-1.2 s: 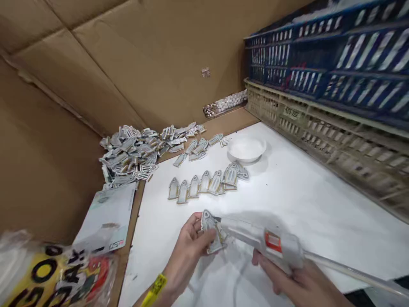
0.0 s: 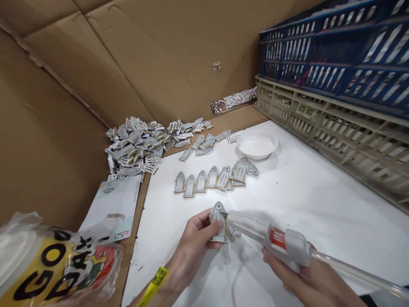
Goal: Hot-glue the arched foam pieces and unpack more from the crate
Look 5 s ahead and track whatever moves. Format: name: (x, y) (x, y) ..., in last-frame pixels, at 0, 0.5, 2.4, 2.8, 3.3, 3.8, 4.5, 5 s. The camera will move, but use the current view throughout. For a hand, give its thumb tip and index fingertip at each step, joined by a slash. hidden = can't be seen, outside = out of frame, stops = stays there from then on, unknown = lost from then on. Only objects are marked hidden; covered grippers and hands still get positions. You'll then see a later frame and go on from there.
white hot glue gun: (271, 236) (271, 236) (297, 232) (284, 232) (280, 230) (274, 228) stops
grey arched foam piece: (219, 223) (219, 224) (213, 211) stops
left hand: (228, 221)/(227, 216) (228, 221)/(229, 217) (220, 210)/(214, 202) (218, 207)/(213, 198) (220, 208)/(218, 198) stops
right hand: (262, 248)/(261, 258) (259, 247)/(261, 259) (283, 241)/(281, 259) (271, 245)/(269, 258) (267, 245)/(268, 256) (265, 245)/(272, 267) (263, 245)/(276, 272) (264, 245)/(276, 271)

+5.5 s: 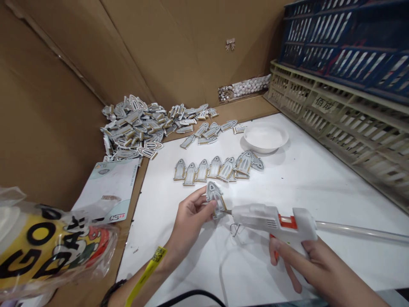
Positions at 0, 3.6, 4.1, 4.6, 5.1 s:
white hot glue gun: (279, 223) hidden hidden hidden (217, 195)
grey arched foam piece: (216, 200) (181, 166) (188, 165) (180, 170) (175, 172)
left hand: (220, 200)/(220, 188) (181, 163)/(178, 155) (184, 169)/(189, 158) (178, 170)/(178, 159) (174, 172)/(171, 161)

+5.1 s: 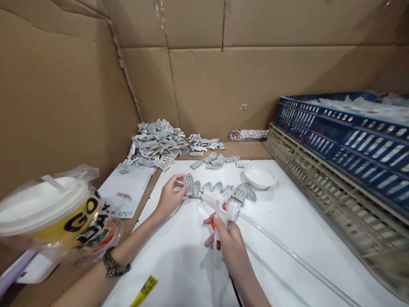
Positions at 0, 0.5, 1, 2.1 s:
white hot glue gun: (221, 209) (217, 214) (217, 214) (235, 228)
right hand: (215, 211)/(207, 221) (212, 215)/(205, 222) (212, 216)/(203, 225) (227, 231)/(218, 238)

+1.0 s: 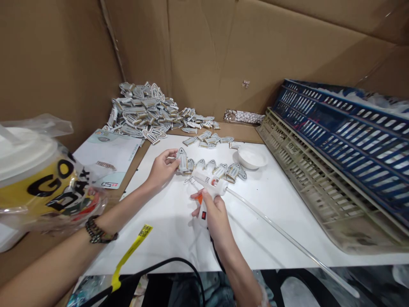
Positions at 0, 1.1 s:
white hot glue gun: (210, 188) (227, 201)
right hand: (204, 189)/(194, 198) (220, 202)/(209, 209)

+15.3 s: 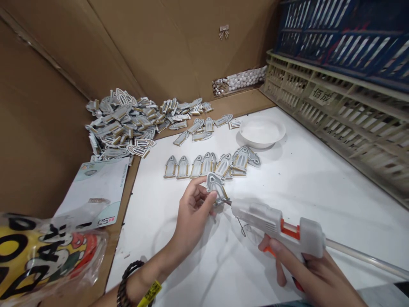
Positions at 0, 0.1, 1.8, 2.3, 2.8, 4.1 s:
left hand: (217, 190)/(210, 181) (216, 190)/(210, 181) (218, 191)/(212, 182) (219, 190)/(210, 184) (214, 186)/(202, 180) (213, 188)/(201, 181)

